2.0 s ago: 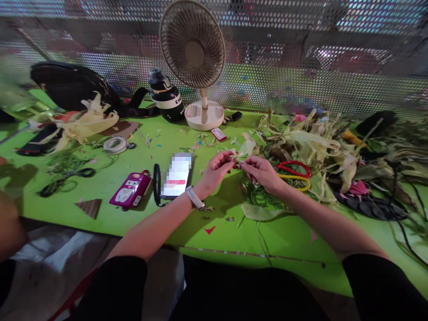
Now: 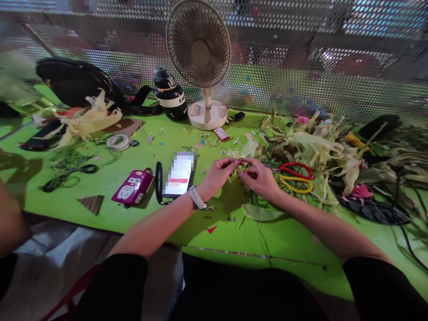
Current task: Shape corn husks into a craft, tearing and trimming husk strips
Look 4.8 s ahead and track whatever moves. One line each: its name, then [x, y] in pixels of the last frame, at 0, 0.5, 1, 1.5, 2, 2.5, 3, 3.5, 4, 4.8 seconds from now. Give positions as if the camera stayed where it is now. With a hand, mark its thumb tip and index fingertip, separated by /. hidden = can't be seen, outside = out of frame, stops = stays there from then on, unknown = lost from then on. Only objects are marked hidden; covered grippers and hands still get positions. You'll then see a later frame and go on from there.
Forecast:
left hand: [245, 162]/[241, 167] [240, 158]/[237, 166] [240, 160]/[238, 160] [243, 164]/[239, 158] [241, 163]/[239, 162] [236, 159]/[234, 161] [237, 159]/[235, 164] [239, 163]/[237, 166] [240, 166]/[238, 173] [242, 163]/[244, 170]
right hand: [240, 172]/[240, 161] [245, 166]/[245, 167] [239, 176]/[239, 173] [244, 173]/[247, 175] [241, 178]/[243, 179] [240, 176]/[242, 178] [233, 183]/[232, 181] [238, 184]/[236, 184] [243, 173]/[244, 175] [247, 167]/[247, 171]

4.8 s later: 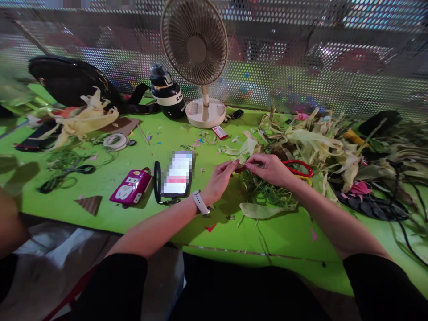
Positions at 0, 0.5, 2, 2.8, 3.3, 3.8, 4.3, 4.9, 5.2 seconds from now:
corn husk flower craft: [241, 163] [242, 165] [241, 164] [245, 163] [244, 164] [242, 157] [249, 172] [252, 175] [252, 174]
left hand: [241, 161]/[243, 168] [243, 163]/[243, 172] [243, 163]/[237, 160] [248, 169]/[245, 165] [248, 172]/[245, 167] [243, 163]/[240, 160] [250, 173]/[247, 171] [253, 181]/[252, 182] [252, 179]/[251, 179]
right hand: [246, 165]/[246, 169] [247, 163]/[248, 165] [252, 164]/[246, 156] [249, 160]/[247, 162] [247, 162]/[246, 163] [244, 165]/[248, 167] [251, 166]/[250, 166] [243, 168]/[243, 168] [250, 160]/[253, 164]

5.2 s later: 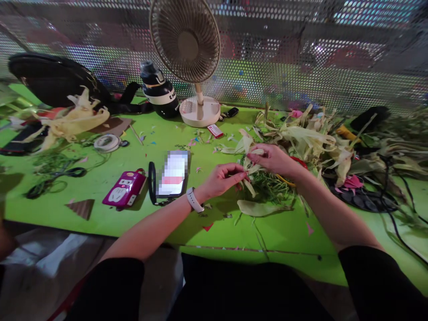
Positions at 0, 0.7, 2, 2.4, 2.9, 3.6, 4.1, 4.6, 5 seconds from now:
corn husk flower craft: [248, 172] [247, 181] [241, 174] [240, 173] [241, 168] [243, 169] [239, 163] stops
left hand: [248, 177]/[247, 177] [243, 184]/[243, 183] [242, 177]/[241, 176] [239, 179]/[247, 173] [240, 175]/[242, 166] [240, 171]/[237, 166] [233, 162]/[230, 155] [233, 164]/[230, 156] [229, 165]/[228, 159]
right hand: [246, 159]/[248, 162] [267, 169]/[269, 169] [242, 173]/[241, 175] [242, 170]/[244, 171] [244, 168]/[246, 167] [243, 166]/[245, 167] [254, 140]/[249, 153] [245, 150]/[253, 166] [252, 145]/[264, 159]

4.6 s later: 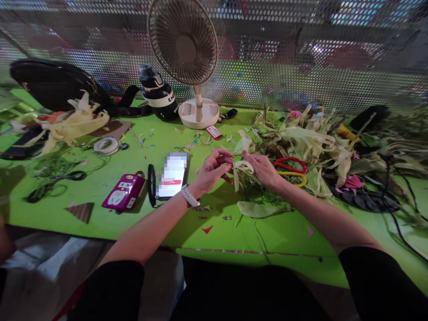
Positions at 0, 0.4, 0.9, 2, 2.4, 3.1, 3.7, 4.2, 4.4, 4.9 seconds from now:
corn husk flower craft: [239, 169] [237, 166] [240, 168] [244, 180] [234, 164] [234, 159] [233, 165] [236, 168] [238, 162] [238, 162]
left hand: [232, 165]/[229, 158] [229, 167]/[227, 161] [231, 168]/[239, 166] [246, 173]/[248, 177] [232, 159]/[232, 160] [238, 162]/[233, 150] [239, 166]/[237, 155] unknown
right hand: [244, 152]/[252, 167] [250, 146]/[263, 160] [246, 150]/[260, 163] [246, 152]/[250, 158] [233, 179]/[233, 180] [235, 187]/[238, 191] [257, 153]/[256, 162] [236, 164]/[237, 169] [240, 157]/[242, 163] [238, 160]/[246, 166]

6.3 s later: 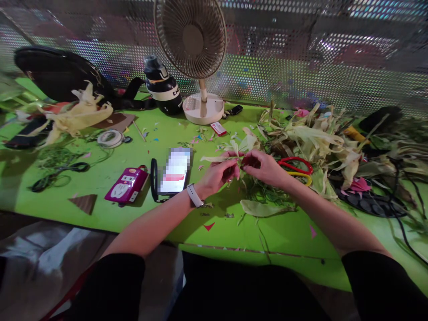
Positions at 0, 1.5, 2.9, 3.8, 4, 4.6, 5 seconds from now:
corn husk flower craft: [237, 158] [241, 164] [241, 156] [241, 159] [243, 159] [248, 161] [247, 165]
left hand: [238, 159]/[241, 157] [249, 169]/[242, 170] [242, 160]/[239, 170] [245, 163]/[238, 173] [245, 164]/[240, 174] [250, 170]/[250, 171] [250, 168]/[249, 176]
right hand: [243, 168]/[244, 165] [246, 165]/[247, 165] [245, 158]/[242, 155] [246, 154]/[247, 155] [249, 149]/[248, 150] [251, 149]/[250, 151] [248, 153]/[247, 155]

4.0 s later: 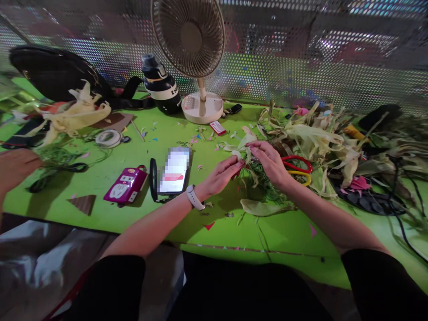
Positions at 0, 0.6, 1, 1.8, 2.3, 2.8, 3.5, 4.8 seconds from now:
corn husk flower craft: [243, 159] [248, 160] [246, 164] [242, 162] [242, 170] [240, 163] [240, 159] [236, 158]
left hand: [245, 164]/[240, 173] [249, 169]/[249, 170] [250, 167]/[248, 175] [243, 162]/[241, 167] [247, 165]/[243, 171] [238, 158]/[237, 160] [242, 158]/[235, 163] [240, 160]/[238, 161]
right hand: [249, 148]/[247, 149] [251, 148]/[249, 150] [248, 153]/[246, 154] [243, 153]/[250, 162] [244, 153]/[251, 160] [247, 160]/[247, 166] [244, 160]/[246, 164] [239, 166]/[240, 164]

